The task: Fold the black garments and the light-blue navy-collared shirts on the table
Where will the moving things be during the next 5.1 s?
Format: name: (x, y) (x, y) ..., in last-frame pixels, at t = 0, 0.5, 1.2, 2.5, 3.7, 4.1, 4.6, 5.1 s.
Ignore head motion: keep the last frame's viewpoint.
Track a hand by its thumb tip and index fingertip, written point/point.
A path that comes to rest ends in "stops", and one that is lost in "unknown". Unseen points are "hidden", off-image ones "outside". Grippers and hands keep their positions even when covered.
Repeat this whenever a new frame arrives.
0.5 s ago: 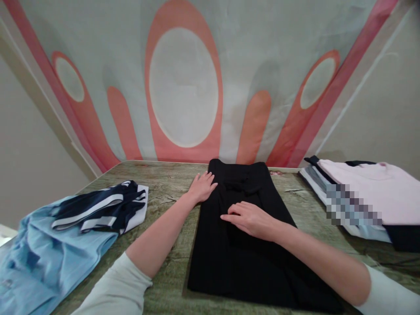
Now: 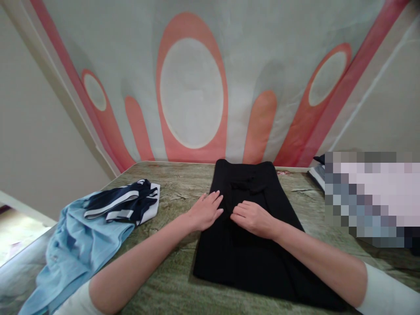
black T-shirt: (253, 238) (253, 242) (253, 231) (254, 219) (250, 225) (250, 225) (250, 225) (249, 222)
left hand: (224, 210)/(225, 198) (220, 226)/(225, 209) unknown
right hand: (235, 219)/(235, 221) (237, 227)/(232, 225) (235, 246)/(230, 247) (248, 171)/(252, 171) (257, 170)/(256, 167) (244, 188)/(241, 185) (255, 186)/(241, 182) (239, 194)/(233, 190)

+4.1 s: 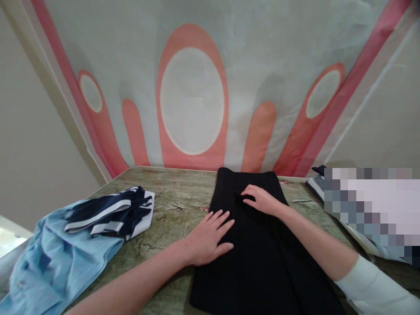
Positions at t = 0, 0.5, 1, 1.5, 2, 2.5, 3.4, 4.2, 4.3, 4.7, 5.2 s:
black T-shirt: (253, 240) (253, 240) (253, 237) (259, 237) (256, 236) (258, 232) (261, 239) (260, 231) stops
left hand: (233, 248)/(237, 223) (233, 248)/(239, 228) (226, 232)/(228, 224) (246, 267)/(241, 248) (215, 215)/(220, 210) (195, 183)/(196, 183) (193, 180)/(188, 178) (193, 183)/(188, 177) (195, 185)/(188, 179) (197, 184)/(190, 174) (213, 189)/(211, 180)
right hand: (246, 199)/(242, 195) (257, 197)/(242, 192) (241, 205)/(234, 201) (248, 197)/(252, 191) (243, 207)/(239, 191) (243, 208)/(237, 192) (240, 196)/(237, 188) (242, 259)/(232, 228) (241, 258)/(231, 229) (232, 305)/(213, 262) outside/(214, 262)

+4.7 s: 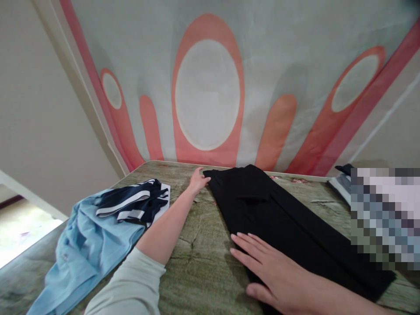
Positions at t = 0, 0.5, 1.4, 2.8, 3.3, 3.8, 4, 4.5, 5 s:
black T-shirt: (277, 227) (279, 230) (268, 233) (256, 237) (256, 236) (261, 233) (258, 232) (255, 231) (257, 238)
left hand: (210, 178)/(203, 168) (226, 183)/(225, 174) (239, 193)/(234, 182) (248, 205)/(246, 189) (248, 205)/(247, 189) (257, 196)/(255, 189) (260, 185)/(259, 180) (248, 181)/(240, 167) (244, 183)/(247, 179)
right hand: (250, 293)/(230, 252) (247, 304)/(231, 252) (284, 239)/(268, 216) (267, 215)/(254, 197) (273, 185)/(267, 186) (294, 175)/(279, 177) (283, 177)/(267, 178) (269, 216)/(260, 202) (314, 252)/(315, 256)

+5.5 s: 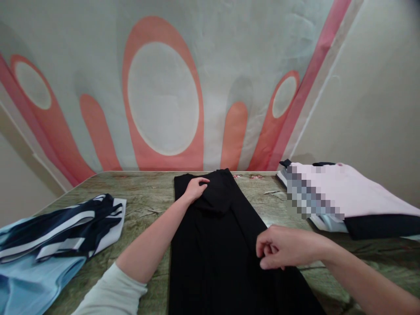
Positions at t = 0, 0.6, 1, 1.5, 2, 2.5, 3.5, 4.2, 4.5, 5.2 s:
black T-shirt: (220, 243) (218, 234) (217, 237) (216, 230) (217, 227) (217, 229) (218, 241) (218, 239) (219, 242) (218, 236)
left hand: (207, 185)/(210, 182) (208, 190)/(210, 184) (208, 189)/(202, 182) (186, 178)/(183, 173) (186, 174)/(183, 172) (187, 172)/(188, 169) (204, 194)/(206, 190) (206, 199)/(206, 197) (203, 195)/(205, 196) (199, 189)/(203, 188)
right hand: (267, 263)/(265, 262) (221, 190)/(220, 181) (225, 194)/(231, 184) (241, 175)/(240, 176) (237, 174)/(235, 174) (237, 171)/(237, 171) (227, 191)/(225, 188) (212, 199)/(216, 196) (217, 193)/(217, 188) (224, 187)/(224, 185)

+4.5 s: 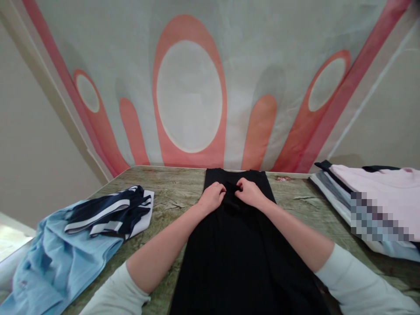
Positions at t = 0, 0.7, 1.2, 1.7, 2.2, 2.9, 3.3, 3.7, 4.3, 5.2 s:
black T-shirt: (240, 242) (239, 237) (240, 237) (240, 236) (240, 236) (238, 231) (239, 230) (238, 230) (238, 233) (239, 237)
left hand: (225, 193)/(226, 194) (220, 186)/(224, 185) (216, 187)/(220, 182) (225, 187)/(222, 182) (234, 200)/(229, 188) (233, 196)/(231, 190) (235, 200)/(234, 189) (235, 201)/(235, 189) (233, 199)/(233, 188) (238, 210)/(237, 201)
right hand: (239, 191)/(239, 187) (248, 186)/(247, 184) (245, 184)/(243, 186) (244, 178)/(245, 183) (243, 179)/(242, 180) (225, 177)/(226, 178) (227, 174)/(227, 174) (218, 174)/(219, 171) (240, 176)/(239, 178) (247, 178)/(244, 174)

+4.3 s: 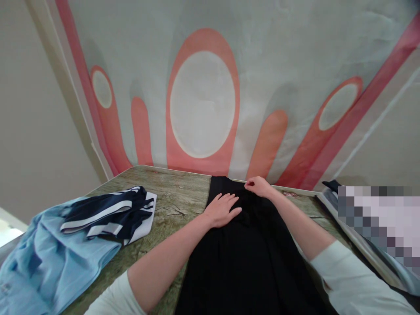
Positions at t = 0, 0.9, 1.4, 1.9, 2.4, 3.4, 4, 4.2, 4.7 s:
black T-shirt: (241, 247) (244, 253) (245, 255) stops
left hand: (240, 210)/(240, 198) (246, 223)/(244, 213) (240, 219)/(242, 216) (242, 225)/(246, 215) (249, 232)/(248, 222) (243, 224)/(251, 212) (247, 210)/(245, 212) (243, 200)/(244, 200) (243, 203)/(245, 202)
right hand: (246, 187)/(245, 188) (253, 190)/(251, 184) (256, 196)/(249, 189) (257, 194)/(251, 193) (270, 193)/(265, 192) (271, 183)/(268, 181) (267, 186)/(264, 180) (274, 187)/(269, 182) (265, 191)/(261, 187)

